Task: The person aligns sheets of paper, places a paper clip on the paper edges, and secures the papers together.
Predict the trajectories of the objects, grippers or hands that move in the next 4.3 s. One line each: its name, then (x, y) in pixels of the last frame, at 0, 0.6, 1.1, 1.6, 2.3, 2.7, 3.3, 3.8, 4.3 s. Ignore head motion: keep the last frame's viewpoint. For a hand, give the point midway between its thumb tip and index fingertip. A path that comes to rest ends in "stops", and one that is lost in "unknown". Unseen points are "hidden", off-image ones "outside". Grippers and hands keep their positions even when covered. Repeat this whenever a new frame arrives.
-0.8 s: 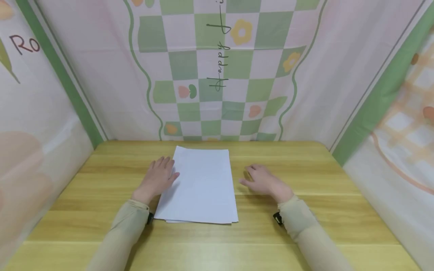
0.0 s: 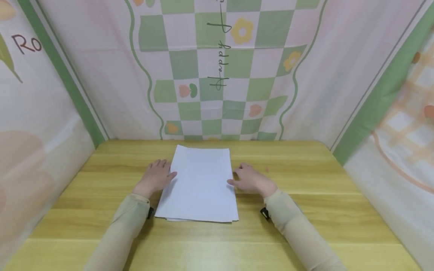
left hand: (181, 167) (182, 171) (182, 172) (183, 171) (185, 172) stops
right hand: (240, 176) (236, 174) (236, 173) (235, 174) (235, 173) (236, 173) (237, 169) stops

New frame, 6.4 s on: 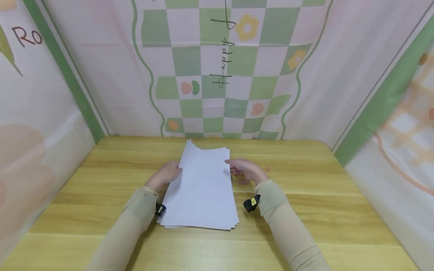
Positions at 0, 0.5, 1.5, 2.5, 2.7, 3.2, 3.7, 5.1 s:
stack of white paper sheets: (203, 184) (204, 184) (202, 179) (203, 166) (202, 164) (203, 161) (204, 158) (203, 151)
left hand: (190, 169) (190, 168) (185, 157) (184, 149) (183, 147) (185, 146) (185, 143) (183, 139)
right hand: (237, 165) (236, 167) (237, 164) (240, 149) (240, 149) (241, 146) (242, 143) (242, 139)

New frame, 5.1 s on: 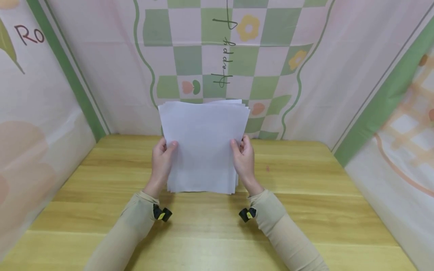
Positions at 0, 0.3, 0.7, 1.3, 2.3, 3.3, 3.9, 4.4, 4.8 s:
right hand: (242, 138) (243, 137) (244, 137) (244, 137) (243, 138) (241, 140) (236, 144) (234, 149) (234, 147)

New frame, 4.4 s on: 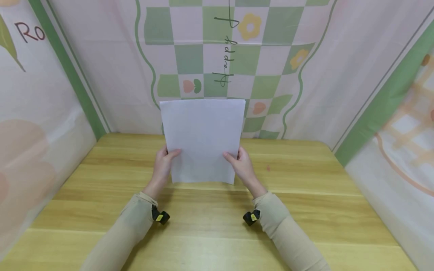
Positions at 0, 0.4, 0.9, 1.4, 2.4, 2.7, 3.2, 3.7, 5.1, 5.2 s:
left hand: (188, 145) (188, 144) (188, 149) (186, 159) (186, 161) (188, 158) (189, 156) (190, 155) (187, 143) (187, 143)
right hand: (235, 148) (235, 146) (236, 150) (237, 164) (236, 166) (236, 161) (234, 154) (235, 153) (237, 145) (237, 145)

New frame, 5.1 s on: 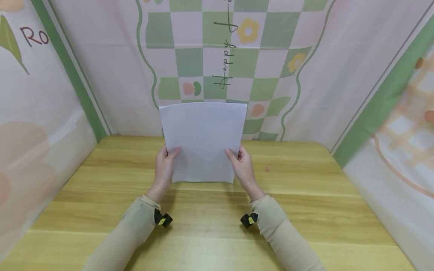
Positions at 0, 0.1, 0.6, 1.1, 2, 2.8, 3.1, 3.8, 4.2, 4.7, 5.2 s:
left hand: (187, 144) (187, 145) (186, 140) (184, 135) (182, 132) (181, 129) (181, 129) (181, 123) (181, 123) (181, 121) (180, 116)
right hand: (236, 146) (236, 146) (237, 143) (238, 140) (238, 136) (238, 133) (238, 132) (240, 125) (241, 125) (241, 123) (242, 120)

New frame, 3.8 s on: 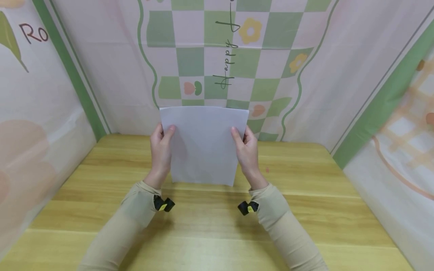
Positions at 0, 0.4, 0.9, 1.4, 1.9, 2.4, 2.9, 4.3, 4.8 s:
left hand: (181, 123) (182, 122) (182, 121) (182, 116) stops
right hand: (242, 126) (242, 125) (243, 123) (244, 121) (245, 119) (246, 118) stops

